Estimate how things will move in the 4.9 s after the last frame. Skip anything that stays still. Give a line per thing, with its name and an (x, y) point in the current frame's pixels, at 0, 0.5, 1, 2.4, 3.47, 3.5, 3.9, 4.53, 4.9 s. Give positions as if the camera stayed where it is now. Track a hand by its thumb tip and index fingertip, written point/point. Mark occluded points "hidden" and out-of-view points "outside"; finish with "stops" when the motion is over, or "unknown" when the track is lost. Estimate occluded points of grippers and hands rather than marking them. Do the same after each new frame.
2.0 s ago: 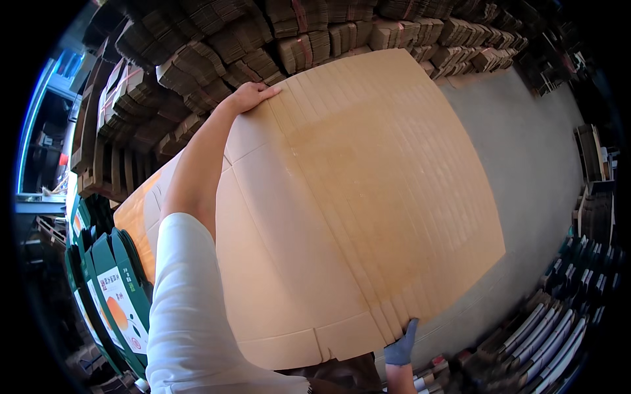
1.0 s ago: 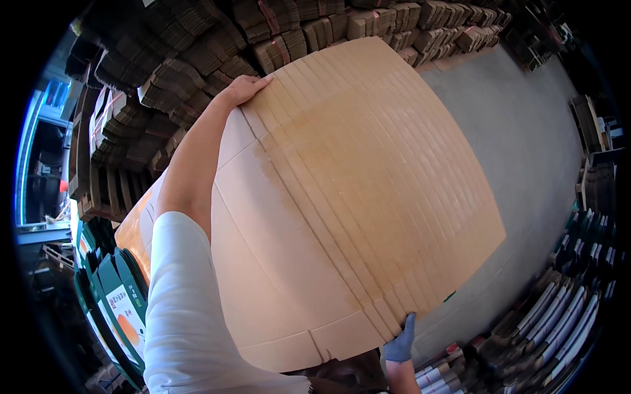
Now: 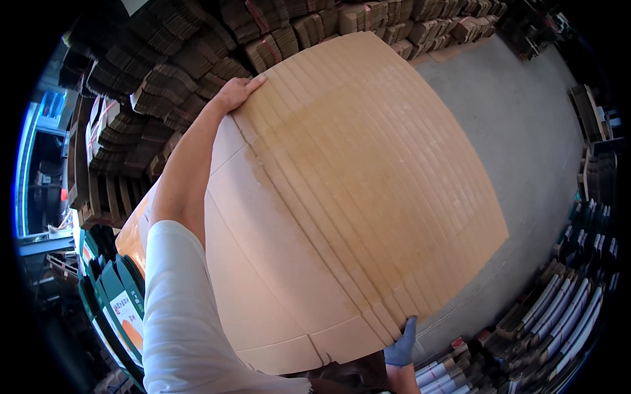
stack of brown cardboard box blanks: (325, 205) (318, 216) (323, 229) (269, 238) (293, 279) (295, 276) (297, 278) (302, 292) (298, 270)
left hand: (265, 77)/(254, 89) (257, 97)/(246, 105) (209, 148)/(205, 162) (155, 275)/(163, 287) (216, 318)/(198, 318) (216, 318)/(199, 318) (219, 324)/(202, 323) (215, 347)/(204, 344) (225, 337)/(212, 337)
right hand: (415, 320)/(403, 307) (436, 312)/(422, 302) (468, 263)/(450, 256) (328, 122)/(355, 122) (441, 266)/(441, 267) (441, 267)/(442, 268) (443, 270)/(442, 264) (450, 264)/(444, 256) (410, 154)/(405, 142)

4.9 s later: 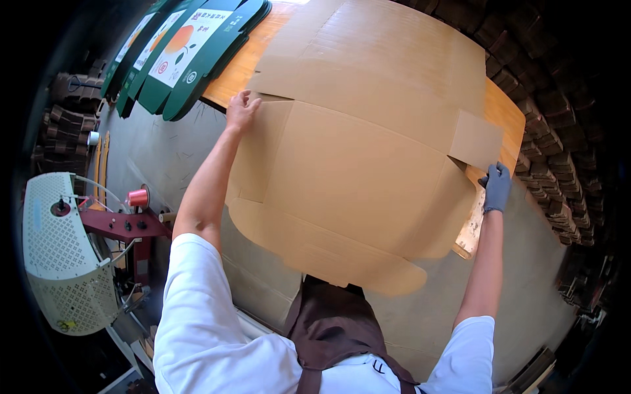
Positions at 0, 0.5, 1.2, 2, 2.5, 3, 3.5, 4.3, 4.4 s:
stack of brown cardboard box blanks: (365, 133) (350, 136) (357, 118) stops
small yellow scraper: hidden hidden hidden hidden hidden hidden hidden (287, 212) (267, 204)
left hand: (259, 101)/(248, 91) (261, 203)/(249, 188) (224, 286)/(228, 293) (207, 235)/(210, 235) (232, 223)/(236, 225) (214, 218)/(218, 220) (226, 222)/(229, 222) stops
right hand: (491, 166)/(492, 162) (386, 161)/(395, 144) (328, 156)/(341, 143) (212, 221)/(218, 223) (308, 234)/(307, 234) (325, 231)/(324, 232) (321, 232)/(320, 234) (286, 213)/(287, 214) (266, 205)/(266, 206)

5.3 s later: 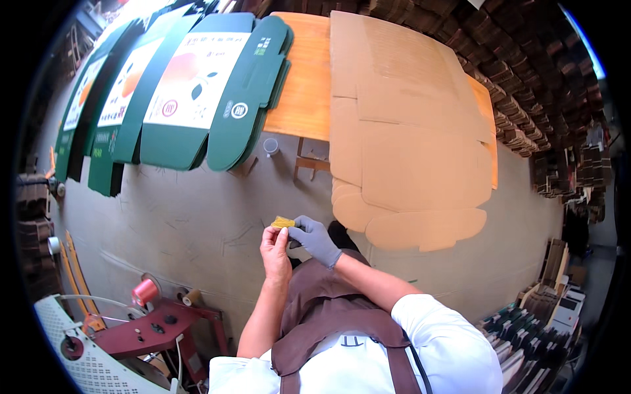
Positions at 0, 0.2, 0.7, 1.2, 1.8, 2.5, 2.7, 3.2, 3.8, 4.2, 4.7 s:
small yellow scraper: (284, 223) (312, 204) (373, 95) (384, 78) (381, 76) (378, 68) (395, 81) (409, 92) (382, 102) (235, 280) hidden
left hand: (283, 229)/(280, 227) (311, 207)/(310, 210) (369, 95)/(367, 94) (381, 77)/(378, 75) (379, 77)/(376, 74) (376, 69)/(374, 68) (392, 80)/(390, 80) (406, 92)/(403, 90) (379, 102)/(376, 103) (230, 274)/(225, 274) (175, 242)/(170, 240)
right hand: (289, 228)/(290, 230) (319, 212)/(321, 213) (411, 129)/(421, 121) unknown

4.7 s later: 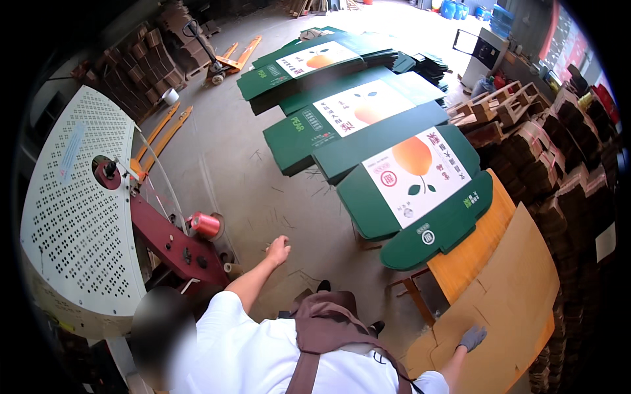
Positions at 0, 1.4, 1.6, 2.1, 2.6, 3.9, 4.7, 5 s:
green box blank with PEAR side panels: (315, 59) (315, 59) (315, 59) (315, 59) (307, 64) (357, 112) (367, 109) (367, 109)
green and brown box blank with rounded flaps: hidden hidden hidden hidden hidden hidden (465, 347) (456, 357)
left hand: (289, 247)/(287, 240) (257, 109)/(259, 98) (258, 110)/(260, 100) (254, 110)/(254, 101) (254, 115)/(252, 102) (267, 153)/(270, 155) (398, 249)/(400, 248) (432, 322)/(432, 323)
right hand: (479, 326)/(486, 329) (382, 187)/(398, 177) (386, 183)/(399, 178) (358, 128)/(367, 132) (305, 105)/(311, 95) (359, 146)/(363, 156) (427, 363)/(426, 374) (408, 392)/outside

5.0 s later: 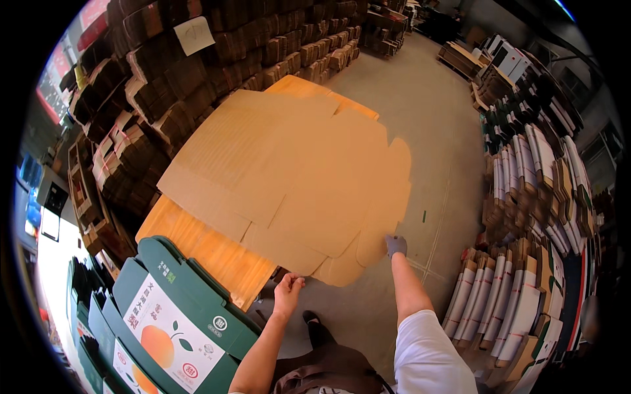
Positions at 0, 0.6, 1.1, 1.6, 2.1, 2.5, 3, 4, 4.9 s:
green and brown box blank with rounded flaps: (330, 202) (325, 220) (287, 263) (272, 280) (246, 301) (209, 314) (80, 311) (171, 358) (165, 334)
left hand: (298, 280)/(299, 277) (276, 268)/(279, 263) (227, 307)/(230, 301) (212, 331)/(215, 324) (208, 376)/(211, 370) outside outside outside outside
right hand: (384, 234)/(393, 237) (357, 290)/(350, 290) (377, 234)/(383, 235) (360, 186)/(364, 189) (331, 192)/(339, 196) (329, 176)/(325, 171) unknown

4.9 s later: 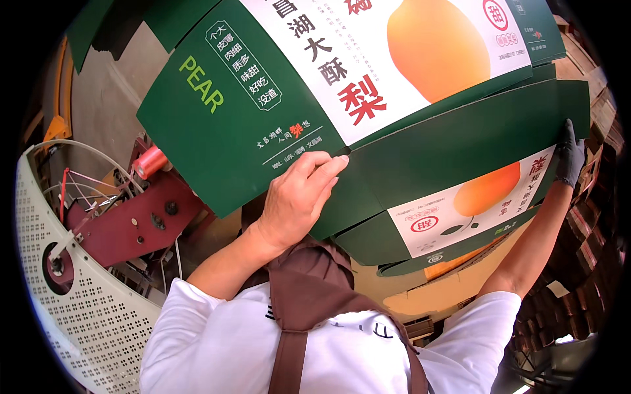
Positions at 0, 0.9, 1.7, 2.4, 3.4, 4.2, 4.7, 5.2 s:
green and brown box blank with rounded flaps: (473, 202) (464, 198) (485, 191) (484, 187) (486, 187) (482, 188) (486, 185) (490, 190)
right hand: (568, 122)/(570, 120) (564, 116)/(564, 118) (559, 116)/(564, 114) (552, 111)/(558, 111) (555, 112)/(564, 113) (548, 112)/(561, 117) (518, 83)/(533, 75) (536, 50)/(542, 45)

